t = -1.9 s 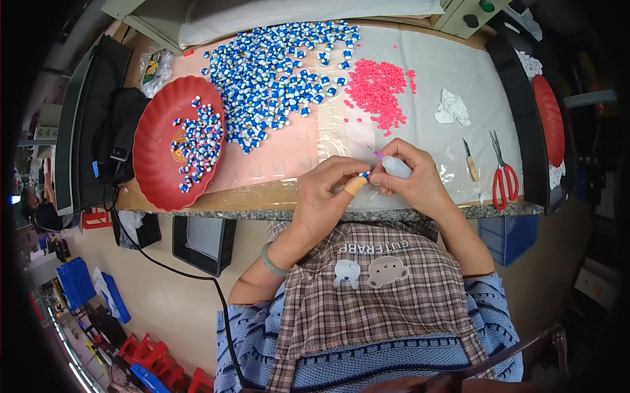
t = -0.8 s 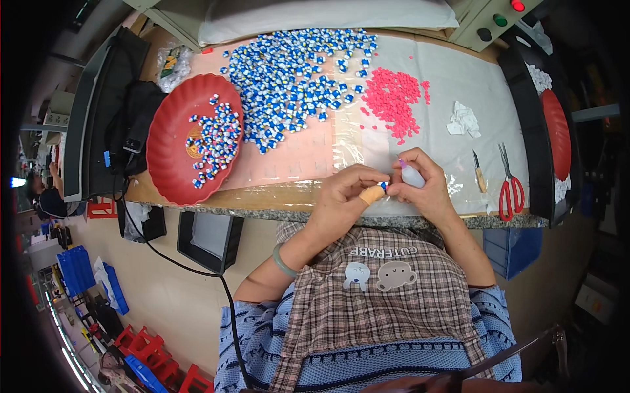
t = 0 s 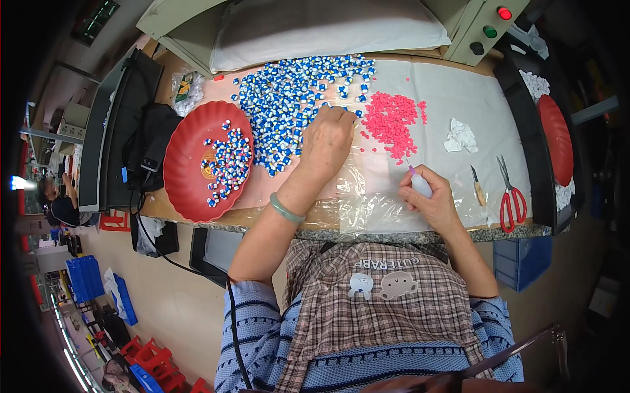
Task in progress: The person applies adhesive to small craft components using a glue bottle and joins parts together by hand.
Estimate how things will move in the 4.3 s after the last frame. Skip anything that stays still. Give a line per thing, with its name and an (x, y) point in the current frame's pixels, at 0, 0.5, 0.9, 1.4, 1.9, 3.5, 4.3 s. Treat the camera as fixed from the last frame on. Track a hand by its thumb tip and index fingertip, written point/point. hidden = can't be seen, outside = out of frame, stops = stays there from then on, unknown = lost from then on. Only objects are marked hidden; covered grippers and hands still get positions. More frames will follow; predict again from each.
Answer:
small translucent glue bottle with pink nozzle: (420, 184) (425, 175) (423, 175) (422, 173) (424, 134) (428, 192) (421, 195)
small blue and white craft piece: hidden hidden hidden (353, 158) hidden (345, 204) (347, 204)
small blue and white craft piece: hidden (368, 141) (373, 146) (377, 151) (370, 185) (375, 192) (375, 192)
left hand: (350, 125)/(353, 117) (357, 143)/(363, 133) (367, 148)/(372, 140) (373, 157)/(373, 148) (361, 181)/(372, 177) (370, 203)/(370, 187) (371, 203)/(371, 187)
right hand: (400, 192)/(405, 185) (412, 178)/(416, 166) (412, 177)/(414, 166) (416, 177)/(418, 162) (410, 137)/(409, 126) (430, 193)/(436, 160) (413, 199)/(426, 167)

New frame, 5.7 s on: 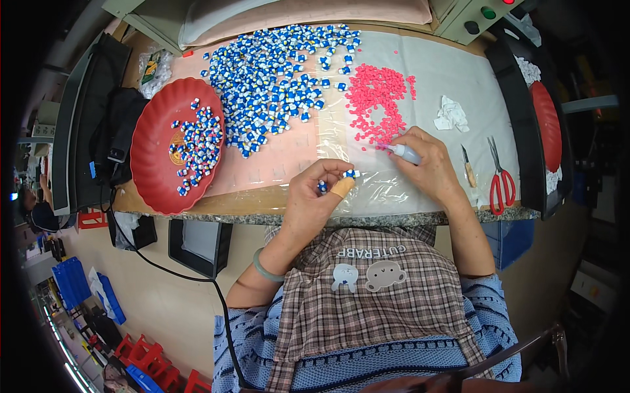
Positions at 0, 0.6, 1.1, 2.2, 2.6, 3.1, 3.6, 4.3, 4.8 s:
small translucent glue bottle with pink nozzle: (405, 153) (406, 167) (393, 174) (399, 168) (409, 166) (409, 165) (412, 158) (436, 150) (431, 160)
small blue and white craft piece: (322, 187) (327, 189) hidden hidden hidden (296, 135) hidden hidden (335, 174)
small blue and white craft piece: (350, 174) (357, 176) (363, 182) (365, 179) hidden hidden hidden hidden (341, 172)
small blue and white craft piece: hidden hidden hidden hidden hidden (321, 123) (350, 161) (359, 172) (363, 172)
left hand: (348, 185)/(348, 169) (353, 182)/(354, 171) (360, 188)/(363, 173) (358, 183)/(364, 172) (310, 131)/(306, 127) (315, 129)/(312, 124) (341, 159)/(349, 152) (350, 173)/(359, 161) (360, 178)/(364, 163)
right hand: (397, 155)/(397, 144) (388, 173)/(389, 165) (371, 184)/(378, 172) (375, 180)/(380, 157) (387, 170)/(389, 164) (388, 170)/(389, 161) (406, 160)/(402, 148) (423, 153)/(435, 138) (425, 161)/(432, 130)

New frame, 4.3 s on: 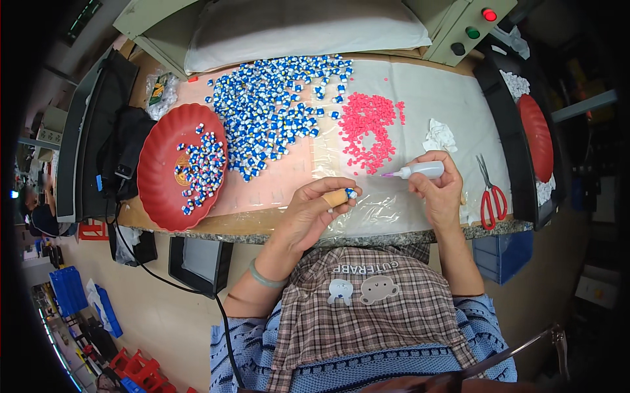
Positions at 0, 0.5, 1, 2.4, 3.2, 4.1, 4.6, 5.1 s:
small translucent glue bottle with pink nozzle: (423, 170) (417, 179) (406, 194) (403, 171) (373, 170) (389, 184) (383, 192) (383, 193)
small blue and white craft piece: hidden (329, 195) (328, 205) (318, 198) (290, 197) (322, 208) hidden hidden
small blue and white craft piece: hidden (334, 193) (332, 196) (323, 195) (294, 194) (327, 200) hidden hidden
small blue and white craft piece: (351, 194) (355, 193) (354, 196) (341, 193) (311, 187) (348, 192) (349, 197) (351, 200)
tiny pink craft piece: hidden hidden hidden hidden hidden (364, 191) (355, 197) (355, 200)
left hand: (342, 194)/(351, 183) (352, 199)/(356, 185) (355, 205)/(355, 190) (335, 197)/(340, 184) (307, 192)/(309, 181) (346, 200)/(347, 188) (347, 203)/(349, 190) (345, 205)/(351, 191)
right hand: (410, 173)/(422, 159) (411, 181)/(417, 151) (399, 196)/(409, 160) (390, 178)/(396, 160) (364, 175)/(365, 164) (368, 192)/(368, 191) (359, 198)/(367, 193) (358, 199)/(366, 194)

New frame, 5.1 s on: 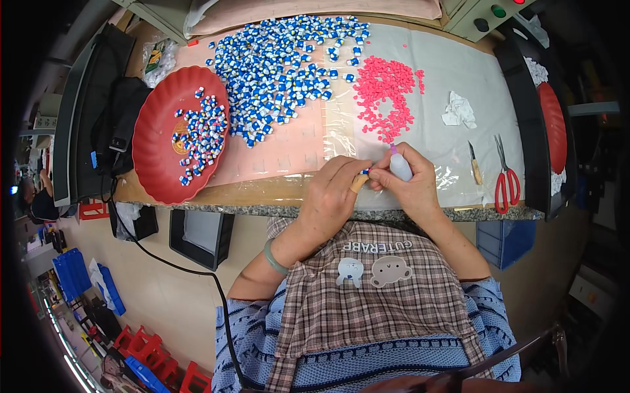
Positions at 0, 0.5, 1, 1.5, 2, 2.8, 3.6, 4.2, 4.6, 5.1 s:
small translucent glue bottle with pink nozzle: (400, 166) (400, 169) (398, 172) (401, 168) (400, 167) (412, 157) (425, 157) (447, 154) (442, 166) (435, 168)
small blue and white craft piece: (365, 172) (368, 178) (367, 176) (374, 186) (373, 182) hidden (334, 144) (356, 166) stops
small blue and white craft piece: hidden hidden hidden hidden hidden hidden (349, 134) (377, 162) stops
left hand: (358, 177)/(366, 162) (357, 181)/(368, 167) (365, 181)/(370, 168) (362, 188)/(376, 175) (364, 188)/(373, 173) (322, 128)/(325, 125) (340, 128)/(348, 129) (372, 171)/(377, 153) (373, 175)/(375, 159) (372, 175)/(375, 160)
right hand: (372, 171)/(381, 166) (373, 176)/(384, 171) (373, 178)/(385, 170) (377, 186)/(384, 170) (375, 187)/(383, 173) (392, 164)/(394, 162) (421, 159)/(419, 144) (444, 152)/(447, 128) (444, 166)/(450, 131) (435, 168)/(441, 134)

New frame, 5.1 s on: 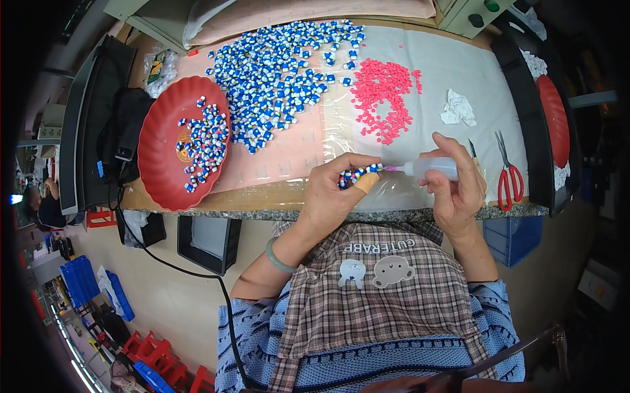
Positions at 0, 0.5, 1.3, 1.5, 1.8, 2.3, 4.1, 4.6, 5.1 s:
small translucent glue bottle with pink nozzle: (432, 168) (427, 172) (427, 133) (420, 134) (421, 140) (418, 143) (408, 201) (414, 176) (414, 169)
small blue and white craft piece: (376, 168) (374, 168) (370, 170) (370, 171) (372, 170) (372, 169) (355, 161) (379, 175) (378, 166)
left hand: (372, 177)/(375, 162) (370, 177)/(374, 162) (364, 177)/(372, 164) (365, 176)/(372, 165) (365, 176)/(373, 163) (365, 175)/(373, 164) (349, 166)/(351, 152) (373, 182)/(380, 167) (374, 173)/(379, 158)
right hand: (432, 168)/(437, 134) (418, 173)/(432, 140) (419, 133)/(420, 123) (412, 133)/(415, 124) (412, 141)/(414, 132) (414, 147)/(414, 136) (406, 204)/(402, 194) (391, 180)/(397, 172) (392, 171)/(395, 164)

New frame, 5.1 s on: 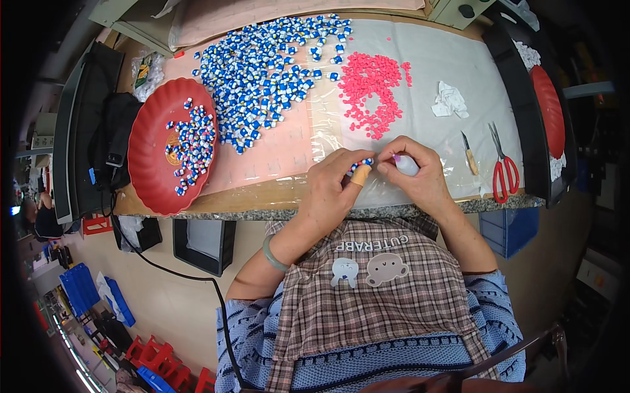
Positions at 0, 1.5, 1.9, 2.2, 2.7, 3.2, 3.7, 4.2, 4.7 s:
small translucent glue bottle with pink nozzle: (406, 164) (401, 153) (413, 146) (412, 148) (422, 148) (421, 151) (411, 159) (399, 166) (423, 149)
small blue and white craft piece: (368, 162) (374, 141) (390, 136) (389, 139) (397, 139) (395, 143) (385, 150) (376, 158) (359, 148)
left hand: (365, 169)/(370, 154) (367, 142)/(371, 129) (358, 134)/(367, 118) (357, 132)/(367, 113) (350, 121)/(373, 126) (346, 122)/(377, 127) (351, 129)/(379, 130) (359, 153)/(374, 152) (352, 140)/(376, 145)
right hand: (383, 167)/(386, 159) (382, 153)/(378, 129) (392, 149)/(389, 129) (390, 150)/(389, 132) (393, 150)/(395, 133) (393, 154)/(395, 135) (388, 162)/(384, 140) (385, 169)/(374, 147) (395, 155)/(393, 133)

